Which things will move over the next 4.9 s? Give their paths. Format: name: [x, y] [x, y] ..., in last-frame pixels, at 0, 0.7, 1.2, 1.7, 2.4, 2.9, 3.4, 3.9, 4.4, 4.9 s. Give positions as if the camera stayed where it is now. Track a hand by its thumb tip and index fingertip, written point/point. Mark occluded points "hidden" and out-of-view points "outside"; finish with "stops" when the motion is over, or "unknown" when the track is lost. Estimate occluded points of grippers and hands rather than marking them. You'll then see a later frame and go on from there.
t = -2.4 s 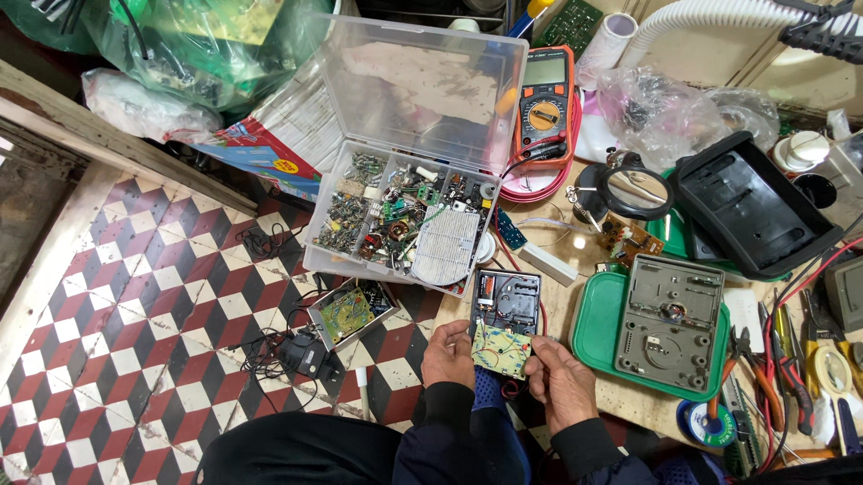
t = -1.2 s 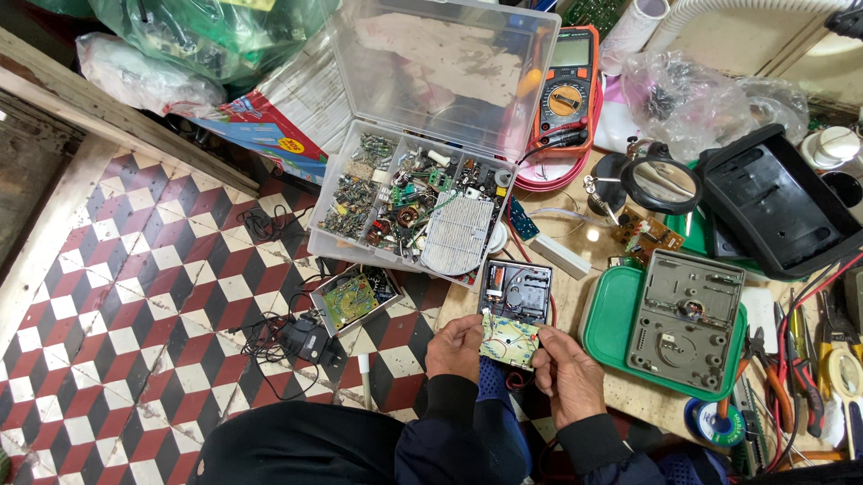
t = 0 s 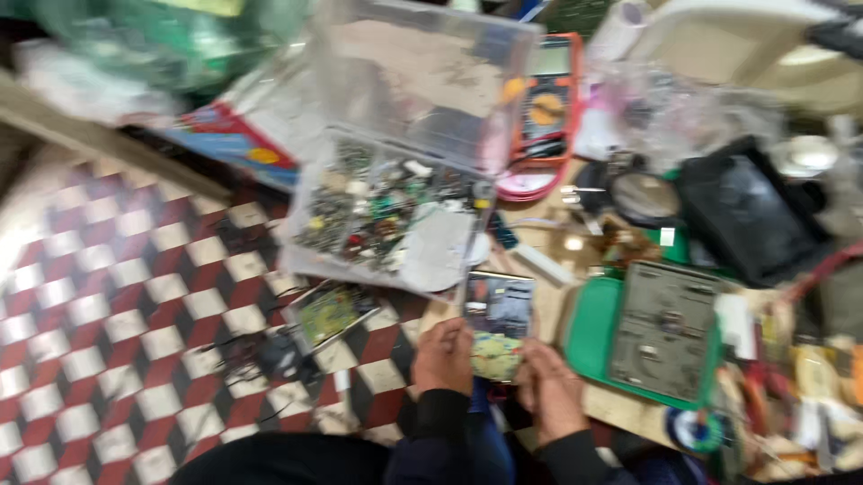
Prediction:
gray plastic meter panel: [663, 330] [663, 330] [663, 330] [661, 328] [639, 320] [657, 330] [664, 341] [639, 330] [650, 329] [659, 337]
green and silver utility knife: [728, 422] [728, 422] [728, 422] [728, 422] [728, 422] [728, 422] [720, 408] [820, 480] outside outside
left hand: [465, 332]/[463, 324] [475, 317]/[465, 321] [468, 326]/[456, 318] [615, 338]/[584, 307] [595, 321]/[583, 312] [608, 333]/[594, 309] [631, 370]/[626, 340] [617, 359]/[609, 342] [639, 363]/[625, 329] [633, 385]/[634, 348]

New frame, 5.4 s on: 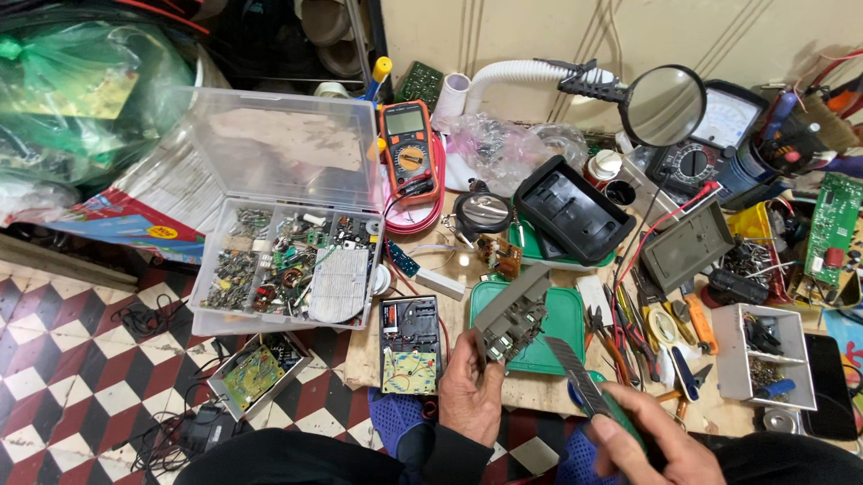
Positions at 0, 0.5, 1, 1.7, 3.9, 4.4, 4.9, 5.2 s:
gray plastic meter panel: [512, 315] [493, 313] [503, 316] [513, 318] hidden hidden [491, 352] [531, 341]
green and silver utility knife: [593, 397] [549, 372] [534, 356] [533, 358] [642, 361] [625, 359] stops
white tissue: [670, 368] [670, 368] [670, 368] [670, 368] hidden [664, 362] [669, 360] [801, 362]
left hand: [498, 362]/[496, 333] [493, 354]/[483, 339] [499, 364]/[492, 339] [497, 368]/[495, 316] unknown
right hand: [604, 420]/[598, 384] [553, 394]/[536, 350] [538, 371]/[526, 346] [536, 369]/[528, 351] [654, 330]/[640, 334] [677, 375]/[673, 370] [688, 361]/[683, 363] [845, 356]/[854, 368]

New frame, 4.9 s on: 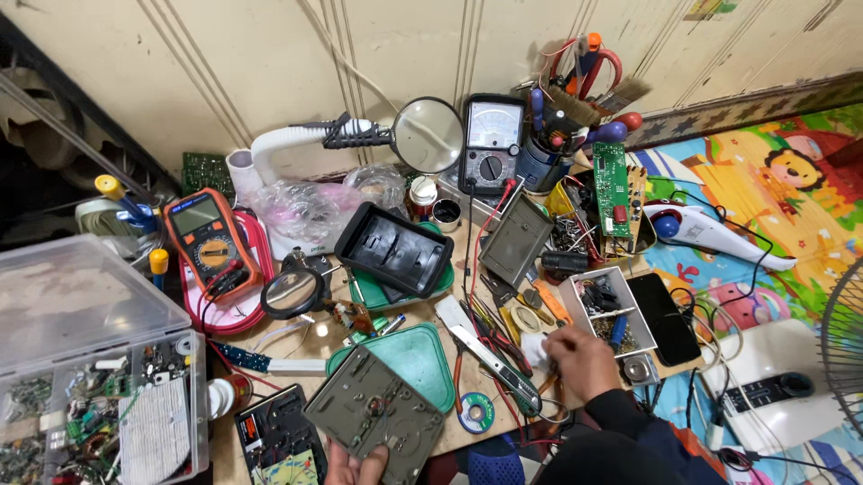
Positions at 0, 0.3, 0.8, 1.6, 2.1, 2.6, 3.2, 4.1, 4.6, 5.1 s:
gray plastic meter panel: [374, 415] [388, 400] [347, 408] [353, 409] [369, 412] [355, 416] [374, 419] [371, 470] [314, 463] [334, 449]
white tissue: [537, 350] [600, 332] [331, 477] [344, 478] [401, 459] outside outside [430, 404] [420, 386] [398, 438]
left hand: [384, 447]/[342, 418] [395, 437]/[374, 404] [360, 467]/[353, 437] outside/[325, 440] [365, 477]/[338, 433] outside/[325, 439] outside/[359, 433] outside/[303, 404] outside/[261, 396] [403, 478]/[274, 406]
right hand: [549, 346]/[546, 350] [624, 317]/[633, 325] outside/[320, 459] outside/[335, 475] [406, 450]/[403, 436] outside/[329, 479] outside/[343, 481] [432, 401]/[428, 388] [427, 382]/[425, 379] [392, 440]/[385, 433]

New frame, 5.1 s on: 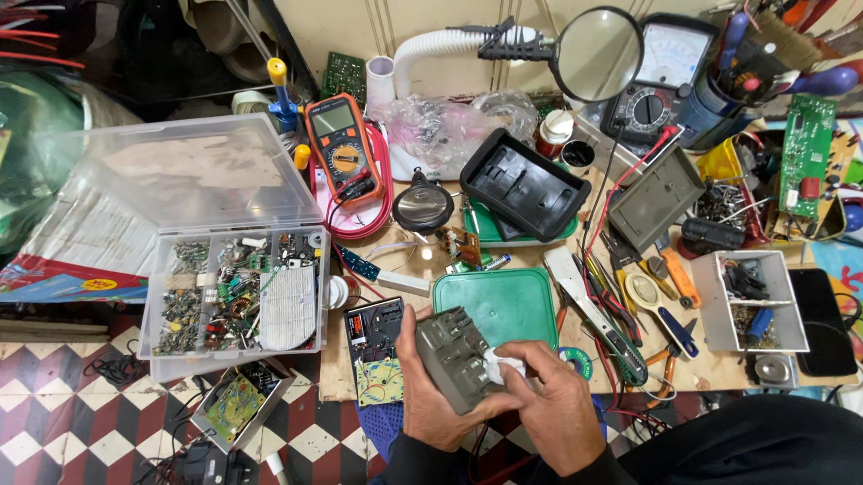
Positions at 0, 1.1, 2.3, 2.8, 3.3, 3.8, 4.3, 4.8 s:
gray plastic meter panel: [458, 358] [469, 353] [469, 354] [456, 348] [452, 338] stops
white tissue: [503, 366] [500, 367] [492, 372] [521, 363] [504, 376] [487, 371] [492, 373] [480, 375]
left hand: [522, 402]/[406, 307] [518, 382]/[432, 301] [509, 376]/[429, 303] [495, 388]/[402, 315] [458, 373]/[400, 337] [457, 374]/[422, 339] [456, 369]/[433, 350] [450, 370]/[432, 351]
right hand: [503, 366]/[495, 358] [510, 347]/[509, 357] [499, 372]/[501, 376] [519, 356]/[510, 366] [489, 367]/[490, 373] [476, 363]/[479, 364] [480, 368]/[487, 373] [471, 369]/[470, 362]

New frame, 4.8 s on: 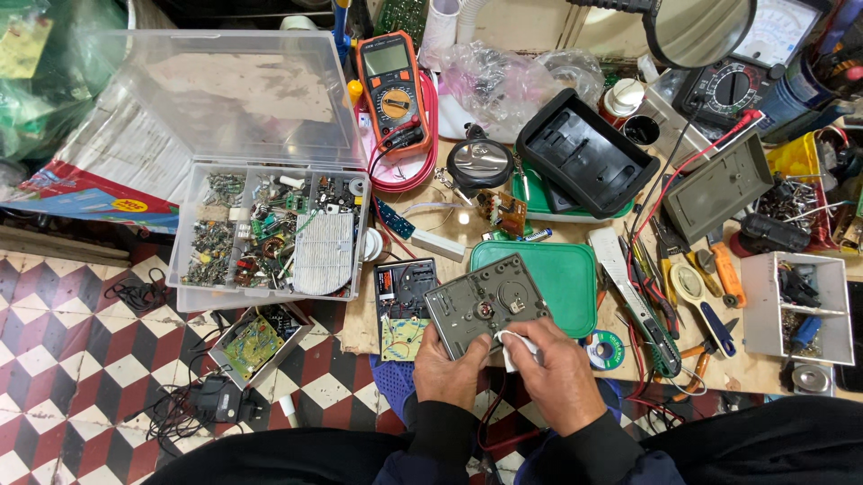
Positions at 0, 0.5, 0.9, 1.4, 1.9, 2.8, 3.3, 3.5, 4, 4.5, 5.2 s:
white tissue: [515, 348] [508, 337] [523, 343] [539, 334] [519, 354] [518, 343] [520, 337] [536, 342] [524, 360] [531, 358] [572, 369]
right hand: [507, 340]/[505, 334] [509, 341]/[516, 338] [517, 329]/[511, 334] [536, 320]/[534, 322] [512, 343]/[507, 346] [508, 324]/[506, 323] [517, 316]/[515, 326] [534, 319]/[530, 320] [514, 339]/[508, 340] [523, 331]/[517, 341] [560, 333]/[556, 335]

